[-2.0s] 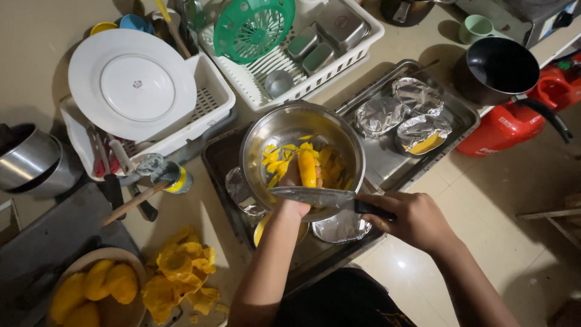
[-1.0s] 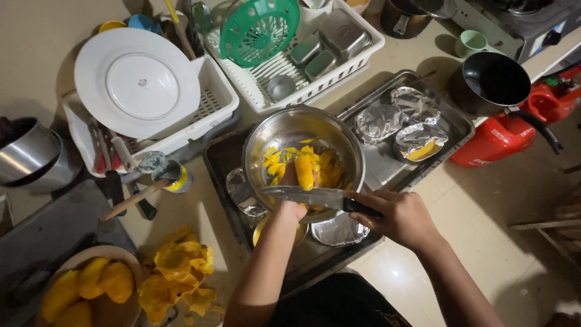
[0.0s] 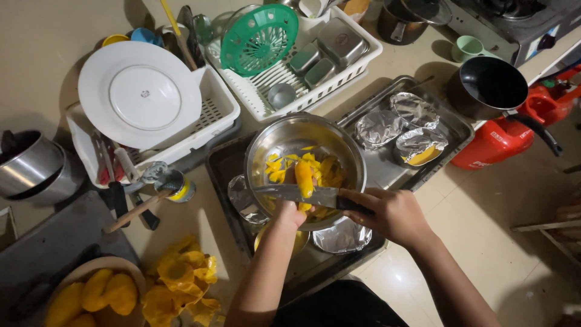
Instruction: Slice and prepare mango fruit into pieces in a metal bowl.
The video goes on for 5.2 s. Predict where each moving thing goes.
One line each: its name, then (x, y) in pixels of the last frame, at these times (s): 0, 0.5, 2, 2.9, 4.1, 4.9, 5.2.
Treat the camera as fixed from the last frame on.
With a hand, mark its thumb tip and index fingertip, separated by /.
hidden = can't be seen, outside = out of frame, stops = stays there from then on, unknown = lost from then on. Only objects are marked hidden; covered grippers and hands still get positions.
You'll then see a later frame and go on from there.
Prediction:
black-handled kitchen knife: (318, 196) (316, 193) (326, 201) (322, 195) (328, 200) (325, 192) (326, 187)
peeled mango: (304, 180) (307, 184) (306, 185) (308, 188) (304, 188) (308, 194) (309, 199)
left hand: (291, 165)/(309, 173) (292, 166)/(312, 173) (294, 166)/(310, 175) (293, 169)/(313, 180) (289, 169)/(309, 177) (296, 175)/(314, 180) (299, 176)/(316, 184)
right hand: (346, 214)/(341, 192) (344, 211)/(341, 190) (357, 220)/(351, 199) (351, 213)/(347, 193) (358, 220)/(353, 200) (354, 214)/(350, 194) (355, 208)/(352, 190)

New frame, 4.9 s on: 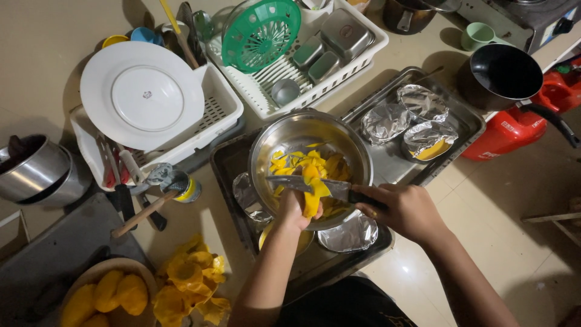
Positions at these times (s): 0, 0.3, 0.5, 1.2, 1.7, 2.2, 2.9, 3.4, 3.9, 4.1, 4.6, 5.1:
black-handled kitchen knife: (329, 188) (330, 183) (336, 168) (328, 209) (327, 204) (320, 201) (312, 196) (324, 188) (322, 194) (322, 194) stops
peeled mango: (312, 190) (313, 195) (314, 193) (301, 177) (300, 174) (304, 176) (309, 178) (306, 178) (306, 176) (308, 177) (309, 177) (313, 178)
left hand: (300, 170)/(318, 175) (303, 172)/(320, 180) (296, 168)/(321, 182) (290, 159)/(305, 166) (291, 155)/(304, 164) (293, 156)/(308, 164) (298, 157)/(313, 163) (292, 159)/(312, 167) (292, 159)/(308, 163) (294, 161)/(310, 164) (295, 160)/(312, 165) (296, 159)/(318, 169)
right hand: (359, 210)/(355, 190) (360, 204)/(356, 186) (365, 190)/(363, 176) (363, 226)/(355, 203) (361, 222)/(355, 199) (353, 219)/(348, 197) (347, 213)/(343, 192) (355, 206)/(350, 187) (355, 211)/(349, 193) (354, 211)/(347, 191) stops

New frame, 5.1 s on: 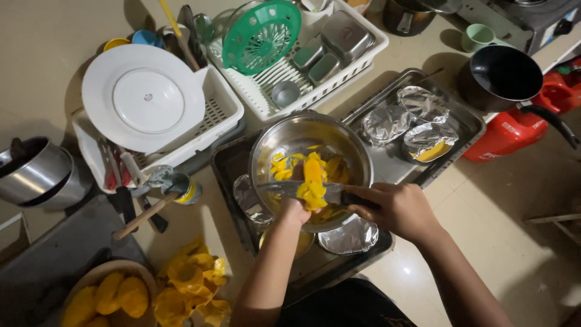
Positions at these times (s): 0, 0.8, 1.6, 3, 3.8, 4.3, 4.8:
black-handled kitchen knife: (320, 192) (323, 184) (338, 171) (331, 190) (333, 199) (330, 192) (322, 181)
peeled mango: (313, 180) (311, 189) (313, 193) (304, 184) (306, 176) (306, 178) (311, 185)
left hand: (296, 161)/(318, 170) (294, 162)/(314, 170) (298, 165)/(316, 179) (285, 168)/(298, 176) (286, 157)/(302, 152) (285, 160)/(302, 155) (290, 163)/(308, 163)
right hand: (352, 210)/(348, 189) (353, 205)/(351, 184) (365, 192)/(362, 178) (360, 211)/(358, 196) (364, 219)/(360, 202) (361, 215)/(358, 194) (349, 202)/(349, 183)

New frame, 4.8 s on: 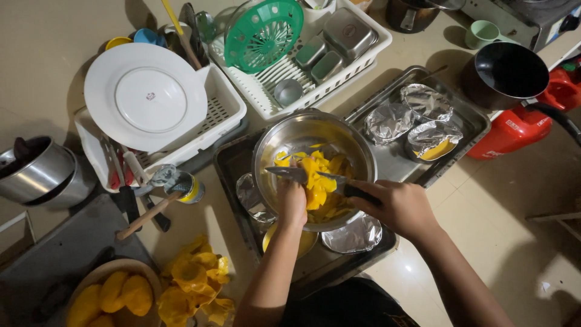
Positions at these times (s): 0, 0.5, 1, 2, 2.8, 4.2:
black-handled kitchen knife: (325, 182) (323, 195) (319, 178) (342, 176) (338, 163) (311, 199)
peeled mango: (314, 185) (306, 179) (316, 190) (324, 201) (309, 188) (307, 177)
left hand: (293, 163)/(311, 163) (285, 164)/(298, 159) (299, 167)/(313, 174) (338, 209)/(321, 159) (306, 168)/(292, 162) (293, 166)/(309, 161)
right hand: (353, 203)/(353, 184) (354, 213)/(349, 194) (345, 201)/(346, 183) (362, 200)/(363, 186) (321, 187)/(328, 182) (339, 228)/(346, 216)

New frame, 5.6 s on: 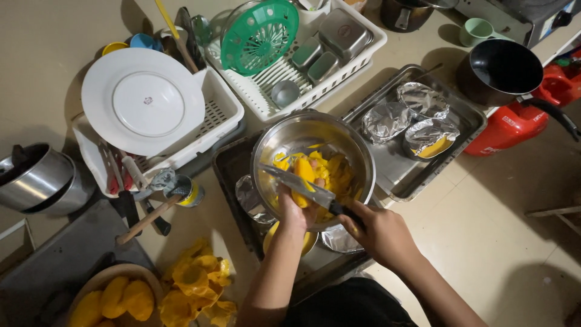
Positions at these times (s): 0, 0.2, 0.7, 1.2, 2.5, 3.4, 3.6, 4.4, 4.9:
black-handled kitchen knife: (314, 193) (316, 191) (321, 182) (335, 165) (330, 184) (325, 189) (322, 185) (332, 196) (324, 187)
peeled mango: (303, 181) (304, 181) (310, 193) (310, 190) (313, 199) (314, 197) (317, 197) (311, 198) (316, 203)
left hand: (283, 169)/(301, 162) (285, 168)/(303, 161) (291, 177)/(311, 171) (294, 171)/(320, 174) (294, 175)/(313, 176) (297, 173)/(308, 179) (298, 181)/(306, 181) (297, 171)/(319, 177) (302, 172)/(324, 187)
right hand: (341, 219)/(346, 205) (345, 219)/(353, 205) (346, 211)/(355, 199) (354, 190)/(354, 193) (358, 211)/(359, 196) (353, 213)/(350, 195) (349, 209)/(349, 192) (366, 216)/(362, 200) (356, 209)/(357, 194)

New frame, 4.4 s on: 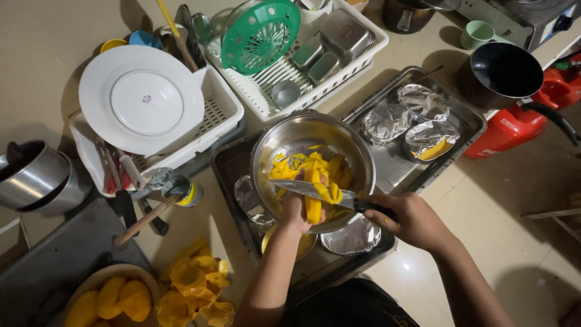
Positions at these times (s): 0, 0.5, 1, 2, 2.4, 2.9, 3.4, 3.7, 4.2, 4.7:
black-handled kitchen knife: (333, 196) (326, 187) (341, 171) (352, 193) (366, 176) (342, 208) (339, 199) (335, 196) (329, 194) (332, 190)
peeled mango: (312, 197) (317, 203) (327, 213) (304, 187) (309, 187) (312, 181) (316, 188) stops
left hand: (298, 171)/(320, 177) (303, 172)/(325, 187) (321, 182)/(348, 203) (284, 166)/(299, 165) (306, 172)/(312, 156) (293, 167)/(309, 158) (300, 172)/(319, 172) (301, 171)/(319, 172) (304, 176)/(318, 176) (300, 173)/(320, 174)
right hand: (367, 216)/(363, 200) (357, 209)/(358, 194) (362, 197)/(364, 182) (379, 220)/(380, 205) (385, 211)/(384, 206) (373, 231)/(372, 216) (371, 221)/(371, 208) (364, 219)/(367, 204) (359, 216)/(360, 201) (361, 211)/(362, 195)

